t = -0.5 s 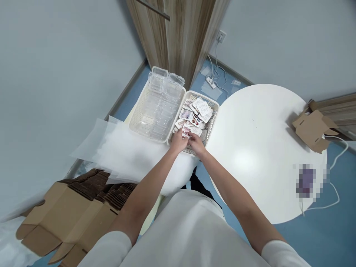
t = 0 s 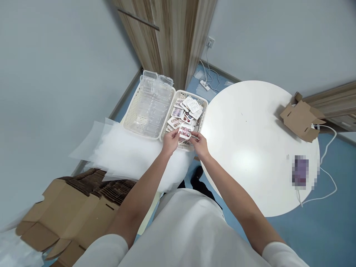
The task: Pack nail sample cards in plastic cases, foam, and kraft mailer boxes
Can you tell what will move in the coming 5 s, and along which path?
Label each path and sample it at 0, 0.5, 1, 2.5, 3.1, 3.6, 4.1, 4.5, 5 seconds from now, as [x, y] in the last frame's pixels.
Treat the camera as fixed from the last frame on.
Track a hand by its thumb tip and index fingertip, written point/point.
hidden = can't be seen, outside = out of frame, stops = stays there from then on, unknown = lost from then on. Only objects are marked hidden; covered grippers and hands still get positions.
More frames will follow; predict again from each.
white card with pink nail samples: [186, 131] [227, 165] [273, 193] [267, 191] [229, 166] [212, 154] [212, 154] [212, 147] [212, 145]
left hand: [181, 134]/[181, 129] [222, 163]/[216, 156] [275, 185]/[268, 171] [263, 193]/[260, 184] [224, 173]/[223, 161] [210, 160]/[210, 151] [208, 163]/[207, 150] [208, 156]/[206, 143] [207, 153]/[206, 141]
right hand: [190, 138]/[191, 133] [241, 164]/[235, 159] [289, 196]/[282, 187] [269, 203]/[273, 185] [234, 175]/[236, 160] [215, 161]/[217, 149] [215, 164]/[220, 154] [214, 158]/[218, 149] [213, 156]/[219, 147]

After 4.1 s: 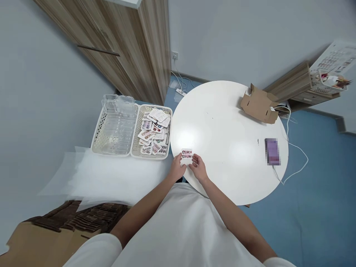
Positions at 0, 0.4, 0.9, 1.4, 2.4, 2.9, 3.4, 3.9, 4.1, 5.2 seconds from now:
white card with pink nail samples: [187, 156] [185, 149] stops
clear hinged plastic case: hidden hidden hidden hidden hidden hidden hidden hidden [117, 146] [171, 179]
left hand: [185, 165]/[182, 153] [183, 159]/[180, 147] [182, 157]/[180, 145] [182, 156]/[179, 144] [178, 189]/[175, 181] [132, 175]/[128, 167] [114, 152]/[113, 140] [112, 151]/[111, 139] [110, 150]/[106, 138] [165, 179]/[166, 172]
right hand: [190, 165]/[194, 155] [187, 159]/[192, 150] [187, 158]/[192, 148] [187, 158]/[192, 148] [195, 184]/[192, 178] [155, 173]/[151, 163] [124, 155]/[119, 142] [125, 153]/[122, 138] [125, 153]/[122, 138] [185, 186]/[185, 179]

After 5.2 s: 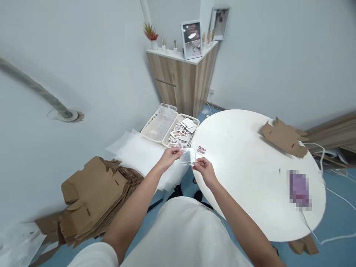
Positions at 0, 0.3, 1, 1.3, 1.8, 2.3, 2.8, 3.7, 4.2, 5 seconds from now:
clear hinged plastic case: [187, 156] [211, 166] [235, 186] [244, 189] [261, 199] [268, 195] [273, 197] [268, 193] [267, 194] [267, 196]
left hand: [184, 152]/[185, 152] [209, 161]/[210, 160] [230, 179]/[228, 180] [237, 189]/[233, 188] [254, 190]/[251, 187] [262, 196]/[255, 191] [264, 209]/[260, 180] [258, 200]/[264, 182] [266, 209]/[265, 181] [268, 209]/[263, 182]
right hand: [196, 163]/[197, 162] [221, 173]/[219, 176] [249, 192]/[249, 191] [252, 204]/[253, 203] [276, 210]/[277, 208] [288, 211]/[283, 204] [288, 206]/[284, 204] [279, 216]/[282, 196] [269, 210]/[272, 196] [268, 209]/[271, 196]

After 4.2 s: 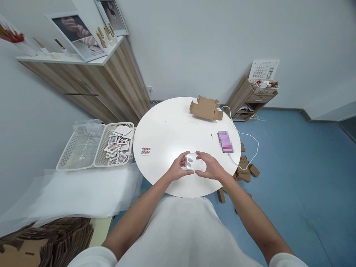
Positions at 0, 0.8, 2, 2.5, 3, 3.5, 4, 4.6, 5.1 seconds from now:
left hand: [194, 173]/[190, 152] [193, 173]/[189, 153] [193, 171]/[190, 151] [193, 170]/[191, 150] [193, 167]/[190, 148] [188, 168]/[187, 161] [186, 172]/[183, 165] [185, 175]/[182, 167] [187, 172]/[185, 164]
right hand: [198, 172]/[196, 161] [197, 172]/[195, 161] [196, 170]/[195, 159] [196, 169]/[195, 159] [197, 162]/[197, 154] [202, 146]/[198, 149] [196, 170]/[196, 164] [195, 174]/[196, 166] [196, 170]/[194, 164]

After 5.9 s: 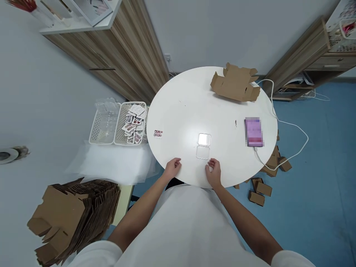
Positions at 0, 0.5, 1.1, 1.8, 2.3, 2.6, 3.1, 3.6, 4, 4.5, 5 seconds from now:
white card with pink nail samples: [158, 133] [158, 134] [161, 136] [178, 143] [202, 152] [203, 152] [203, 152] [202, 153] [204, 155] [212, 162] [209, 161]
clear hinged plastic case: [203, 150] [203, 150] [203, 150] [203, 150] [203, 150] [203, 150] [203, 150] [203, 150] [204, 153] [213, 161] [209, 162]
left hand: [180, 164]/[182, 160] [152, 140]/[155, 130] [153, 138]/[158, 130] [172, 148]/[174, 135] [197, 159]/[199, 147] [197, 158]/[200, 147] [198, 160]/[199, 146] [197, 161]/[198, 159] [198, 160]/[197, 157] [202, 168]/[202, 162] [201, 166]/[200, 160]
right hand: [208, 166]/[210, 159] [166, 147]/[168, 138] [163, 141]/[164, 131] [181, 150]/[182, 136] [205, 160]/[207, 148] [206, 160]/[207, 148] [206, 160]/[208, 148] [209, 160]/[209, 151] [210, 163]/[212, 153] [223, 150]/[217, 148] [222, 160]/[216, 152]

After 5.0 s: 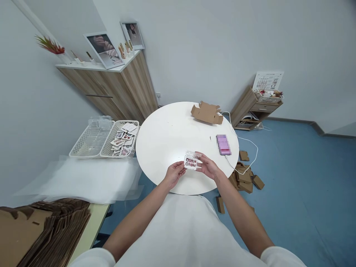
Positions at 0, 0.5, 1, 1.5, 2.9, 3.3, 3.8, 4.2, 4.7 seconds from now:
white card with pink nail samples: [191, 163] [193, 163] [191, 163] [189, 165] [147, 154] hidden hidden hidden hidden
clear hinged plastic case: [191, 162] [193, 163] [191, 163] [189, 165] [146, 154] [145, 146] stops
left hand: [185, 166]/[184, 163] [184, 166]/[185, 165] [186, 169]/[185, 167] [184, 171]/[181, 167] [143, 158]/[143, 155] [142, 152]/[142, 149] [144, 153]/[142, 149] [145, 154]/[141, 149] [143, 160]/[141, 154]
right hand: [200, 159]/[196, 154] [198, 165]/[198, 156] [199, 167]/[199, 166] [195, 170]/[197, 169] [149, 160]/[152, 155] [148, 154]/[152, 149] [148, 155]/[154, 149] [147, 156]/[153, 149] [149, 164]/[155, 157]

